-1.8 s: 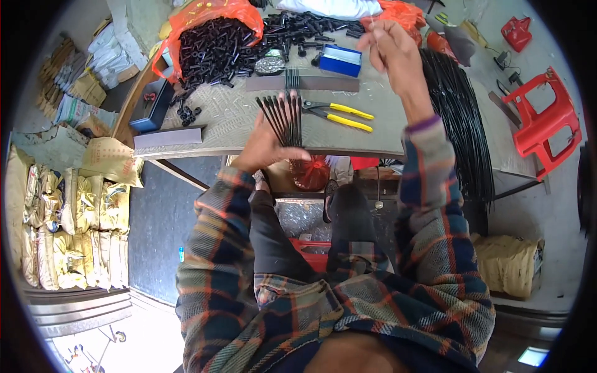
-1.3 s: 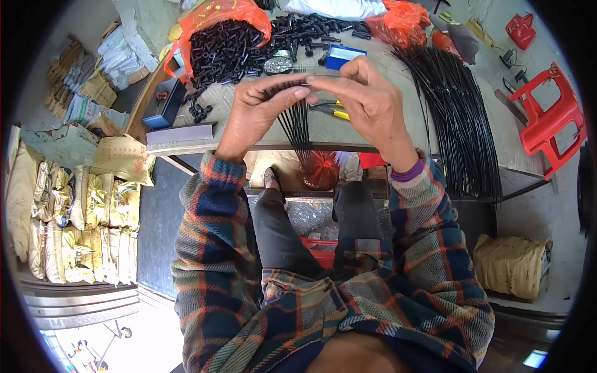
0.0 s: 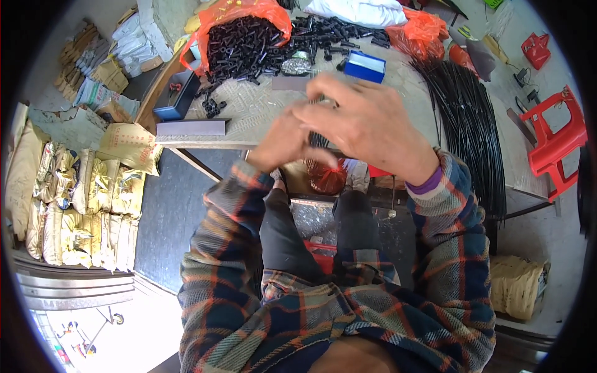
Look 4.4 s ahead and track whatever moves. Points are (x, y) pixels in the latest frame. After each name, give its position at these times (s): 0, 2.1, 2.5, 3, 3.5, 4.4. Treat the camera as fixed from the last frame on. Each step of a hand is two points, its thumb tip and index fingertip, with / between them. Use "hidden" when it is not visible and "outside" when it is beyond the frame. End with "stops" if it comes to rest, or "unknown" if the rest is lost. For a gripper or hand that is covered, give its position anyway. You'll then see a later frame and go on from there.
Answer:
bundle of black umbrella ribs: (319, 138) (308, 252) (307, 237) (308, 232) (312, 246) (327, 256)
thin metal wire: hidden (289, 199) (301, 190) (304, 187) (297, 187) (331, 199)
left hand: (331, 165)/(332, 118) (314, 199)/(346, 200) (309, 197)/(315, 205) (309, 193)/(318, 197) (314, 199)/(323, 200) (314, 214)/(321, 210)
right hand: (326, 125)/(316, 111) (327, 188)/(304, 183) (325, 50)/(326, 46) (278, 70)/(276, 65) (265, 67)/(266, 60) (316, 179)/(309, 176)

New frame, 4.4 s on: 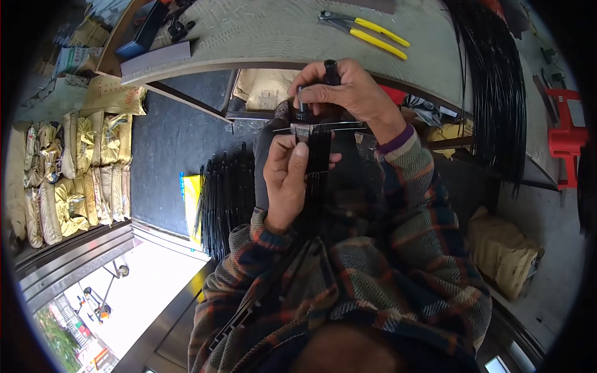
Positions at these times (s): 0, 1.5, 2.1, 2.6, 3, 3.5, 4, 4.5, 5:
bundle of black umbrella ribs: (315, 200) (311, 220) (310, 218) (305, 219) (301, 215) (303, 216) (303, 214) (303, 221) (302, 223)
black plastic umbrella runner tube: (331, 75) (304, 94) (302, 95) (318, 84) (358, 136) (355, 137) (326, 148) (307, 162) (311, 155)
small black plastic umbrella top cap: (303, 106) (295, 131) (294, 133) (288, 125) (274, 125) (276, 126) (265, 129) (255, 139) (253, 139)
thin metal wire: (322, 125) (325, 132) (323, 133) (314, 132) (300, 126) (303, 129) (295, 132) (276, 142) (281, 139)
left hand: (299, 144)/(310, 139) (306, 153)/(295, 138) (304, 154)/(295, 142) (298, 152)/(289, 132) (286, 146)/(275, 130) (286, 152)/(273, 132) (273, 152)/(262, 135) (262, 160)/(254, 143) (257, 159)/(254, 142)
right hand: (300, 97)/(293, 93) (274, 122)/(300, 112) (276, 126)/(303, 110) (290, 108)/(311, 115) (331, 124)/(321, 119) (329, 131)/(326, 117) (290, 159)/(289, 149) (274, 164)/(278, 151) (278, 164)/(278, 156)

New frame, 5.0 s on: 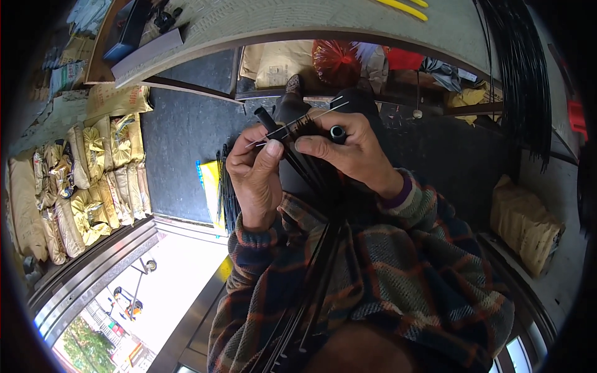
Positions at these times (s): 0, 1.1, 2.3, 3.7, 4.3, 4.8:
bundle of black umbrella ribs: (332, 213) (334, 208) (330, 212) (334, 217) (332, 212) (266, 147)
black plastic umbrella runner tube: (337, 134) (307, 84) (283, 91) (242, 113) (254, 112) (245, 97)
thin metal wire: (300, 119) (333, 115) (298, 119) (285, 130) (290, 122) (299, 121)
left hand: (275, 144)/(269, 126) (315, 131)/(308, 114) (303, 128)/(295, 107) (256, 156)/(270, 120) (261, 147)/(272, 114) (266, 131)/(245, 111)
right hand: (300, 149)/(298, 139) (283, 90)/(260, 65) (277, 102)/(267, 69) (285, 159)/(286, 150) (295, 150)/(282, 145) (279, 136)/(283, 122)

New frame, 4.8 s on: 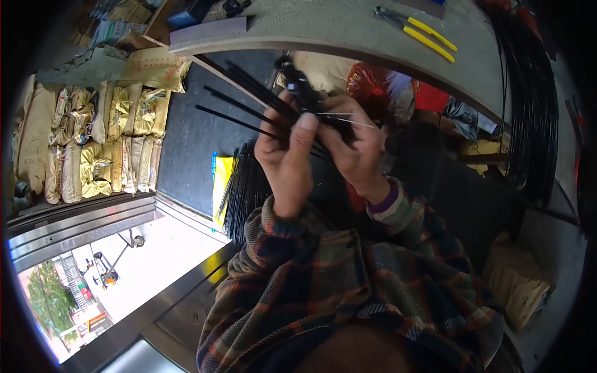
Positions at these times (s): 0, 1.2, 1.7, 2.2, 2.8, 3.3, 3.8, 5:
bundle of black umbrella ribs: (303, 131) (287, 173) (288, 173) (292, 175) (290, 179) (290, 187) (294, 182) (340, 190)
yellow-handled pliers: (414, 29) (414, 29) (414, 29) (414, 29) (414, 29) (414, 29) (414, 29) (393, 158)
black plastic umbrella runner tube: (298, 85) (245, 132) (245, 131) (252, 137) (248, 146) (254, 170) (272, 164) (342, 175)
thin metal wire: (336, 116) (285, 142) (281, 145) (293, 149) (287, 150) (293, 170) hidden hidden
left hand: (307, 116)/(293, 97) (259, 151)/(265, 134) (257, 155)/(262, 141) (261, 156)/(273, 138) (256, 164)/(275, 144) (270, 187)/(291, 164) (314, 162)/(305, 152) (350, 185)/(346, 171)
right hand: (316, 124)/(323, 113) (285, 159)/(286, 149) (285, 157)/(288, 150) (288, 166)/(293, 158) (289, 170)/(290, 160) (294, 181)/(300, 155) (315, 160)/(307, 134) (422, 141)/(406, 124)

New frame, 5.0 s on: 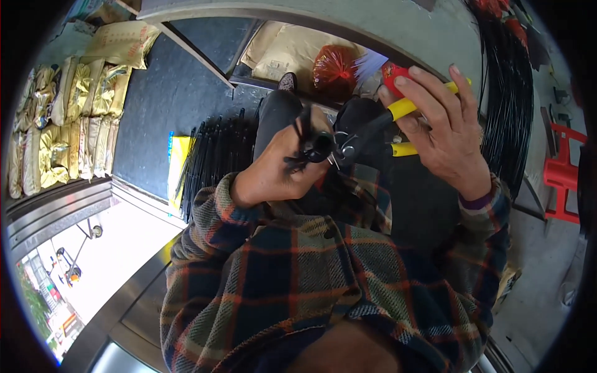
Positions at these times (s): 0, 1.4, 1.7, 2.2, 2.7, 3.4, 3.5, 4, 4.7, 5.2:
bundle of black umbrella ribs: (317, 163) (321, 144) (319, 153) (309, 178) (311, 179) (306, 162) (303, 160) (259, 151) (269, 144) (267, 143)
yellow-handled pliers: (387, 128) (392, 140) (387, 148) (381, 180) (391, 184) (376, 152) (371, 151) (335, 88) (353, 94) (345, 125)
black plastic umbrella runner tube: (320, 146) (340, 127) (341, 135) (328, 173) (331, 168) (321, 146) (319, 145) (257, 136) (238, 127) (242, 122)
left hand: (329, 158)/(325, 142) (331, 141)/(327, 121) (332, 149)/(331, 124) (340, 197)/(357, 158) (345, 200)/(364, 157) (344, 176)/(347, 132) (342, 173)/(343, 132) (304, 143)/(288, 90) (294, 136)/(272, 67) (302, 137)/(273, 76)
right hand: (410, 116)/(396, 97) (396, 126)/(391, 121) (405, 141)/(407, 136) (391, 205)/(397, 163) (408, 208)/(401, 170) (395, 167)/(389, 144) (378, 164)/(377, 142) (301, 150)/(310, 110) (339, 124)/(346, 111) (343, 125)/(347, 111)

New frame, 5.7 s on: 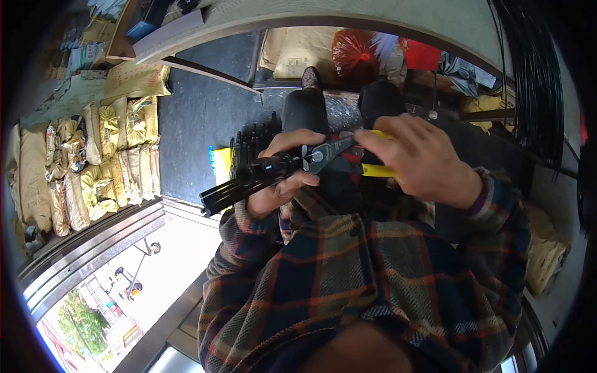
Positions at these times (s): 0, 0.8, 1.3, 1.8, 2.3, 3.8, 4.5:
bundle of black umbrella ribs: (266, 177) (275, 158) (279, 145) (265, 149) (250, 126) (244, 156) (284, 192)
yellow-handled pliers: (354, 156) (351, 138) (335, 161) (335, 117) (317, 97) (327, 51) (377, 92)
black plastic umbrella runner tube: (263, 172) (273, 137) (271, 91) (236, 106) (225, 101) (252, 126) (297, 159)
left hand: (318, 191)/(308, 135) (269, 159)/(300, 119) (230, 124)/(314, 113) (221, 136)/(279, 106) (211, 118)/(269, 92) (242, 151)/(282, 110) (280, 201)/(315, 142)
right hand: (374, 177)/(357, 130) (377, 148)/(362, 131) (361, 187)/(344, 199) (357, 138)/(342, 104) (328, 109)/(323, 74) (286, 113)/(274, 96) (314, 179)/(318, 157)

